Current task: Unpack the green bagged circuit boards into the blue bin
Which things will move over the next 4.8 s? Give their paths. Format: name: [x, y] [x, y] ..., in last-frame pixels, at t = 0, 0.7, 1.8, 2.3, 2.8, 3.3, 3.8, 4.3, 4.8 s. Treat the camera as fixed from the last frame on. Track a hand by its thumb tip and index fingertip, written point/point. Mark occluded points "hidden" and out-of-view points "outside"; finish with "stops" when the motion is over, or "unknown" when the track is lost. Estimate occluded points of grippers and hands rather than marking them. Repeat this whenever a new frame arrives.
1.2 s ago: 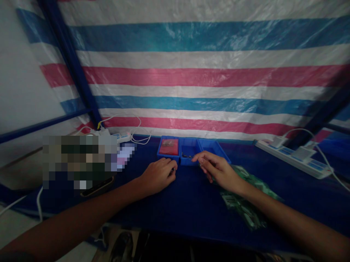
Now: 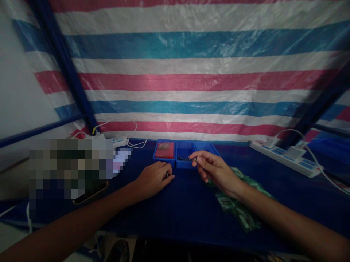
left hand: [174, 176]/[170, 176] [173, 177]/[170, 176] [174, 176]/[170, 176] [173, 176]/[170, 176] [174, 177]/[171, 176] [174, 177]/[172, 176] [174, 178]/[172, 176] [173, 178]/[171, 175] [170, 175]/[169, 168]
right hand: [196, 158]/[190, 156] [193, 162]/[190, 159] [195, 158]/[190, 155] [200, 153]/[200, 162] [195, 160]/[197, 158] [197, 158]/[195, 158] [199, 158]/[194, 158] [198, 159]/[193, 157] [195, 165]/[191, 163]

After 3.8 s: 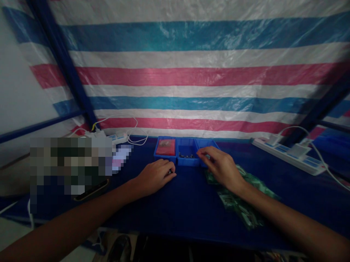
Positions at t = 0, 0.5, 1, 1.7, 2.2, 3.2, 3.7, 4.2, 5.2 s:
small dark metal-tipped component: hidden hidden [174, 174] [176, 175] [179, 177] [183, 176] hidden hidden hidden
left hand: [176, 176]/[174, 174] [175, 175]/[173, 173] [171, 173]/[170, 166] [174, 175]/[173, 174] [178, 177]/[179, 177] [174, 174]/[171, 172] [171, 172]/[170, 172] [156, 174]/[162, 173] [173, 177]/[172, 175]
right hand: [201, 155]/[197, 156] [201, 157]/[195, 155] [197, 163]/[193, 161] [190, 184]/[180, 180] [190, 185]/[179, 184] [192, 179]/[181, 179] [193, 178]/[185, 180] stops

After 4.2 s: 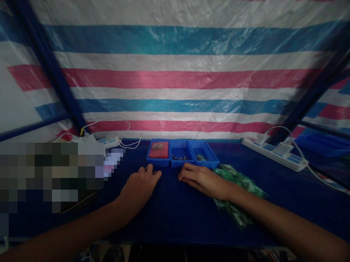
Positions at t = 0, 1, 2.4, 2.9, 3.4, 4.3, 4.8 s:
small dark metal-tipped component: hidden hidden [187, 165] [190, 158] [188, 158] stops
left hand: [148, 178]/[155, 176] [166, 179]/[165, 178] [165, 176]/[162, 176] [165, 175]/[161, 176] [168, 179]/[163, 177] [170, 182]/[161, 172] [169, 181]/[164, 174]
right hand: [185, 180]/[179, 183] [184, 179]/[179, 181] [188, 164]/[192, 170] [191, 159]/[191, 158] [190, 158]/[189, 154] stops

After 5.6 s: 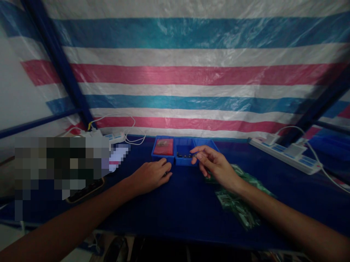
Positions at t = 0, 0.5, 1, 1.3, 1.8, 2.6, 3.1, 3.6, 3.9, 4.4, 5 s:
right hand: [196, 153]/[192, 151] [194, 160]/[193, 157] [192, 160]/[193, 155] [195, 155]/[191, 154] [195, 154]/[191, 153] [190, 163]/[192, 158] [195, 156]/[189, 156] [197, 151]/[195, 162] [194, 156]/[190, 156] [196, 156]/[197, 152] [197, 160]/[189, 157]

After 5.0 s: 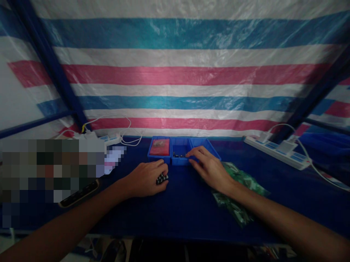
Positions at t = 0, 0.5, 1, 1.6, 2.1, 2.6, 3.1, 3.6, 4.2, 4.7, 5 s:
small dark metal-tipped component: [167, 178] [173, 177] [180, 176] [192, 158] [188, 159] [195, 153] [194, 153] [190, 157] [193, 152] [189, 157] [189, 155]
left hand: [167, 180]/[165, 177] [169, 178]/[171, 177] [163, 173]/[162, 174] stops
right hand: [193, 159]/[185, 157] [184, 186]/[174, 186] [185, 176]/[176, 177] [191, 153]/[193, 163] [191, 162]/[189, 159] [196, 150]/[191, 149] [194, 156]/[192, 151] [192, 159]/[191, 157] [194, 152]/[196, 155] [190, 160]/[191, 155] [191, 155]/[184, 152]

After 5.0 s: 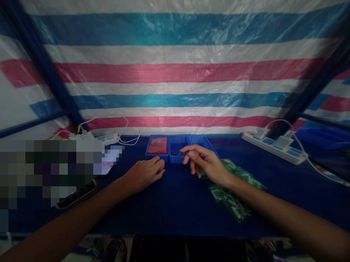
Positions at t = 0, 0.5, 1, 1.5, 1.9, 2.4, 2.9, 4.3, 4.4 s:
right hand: [189, 152]/[182, 150] [186, 156]/[188, 152] stops

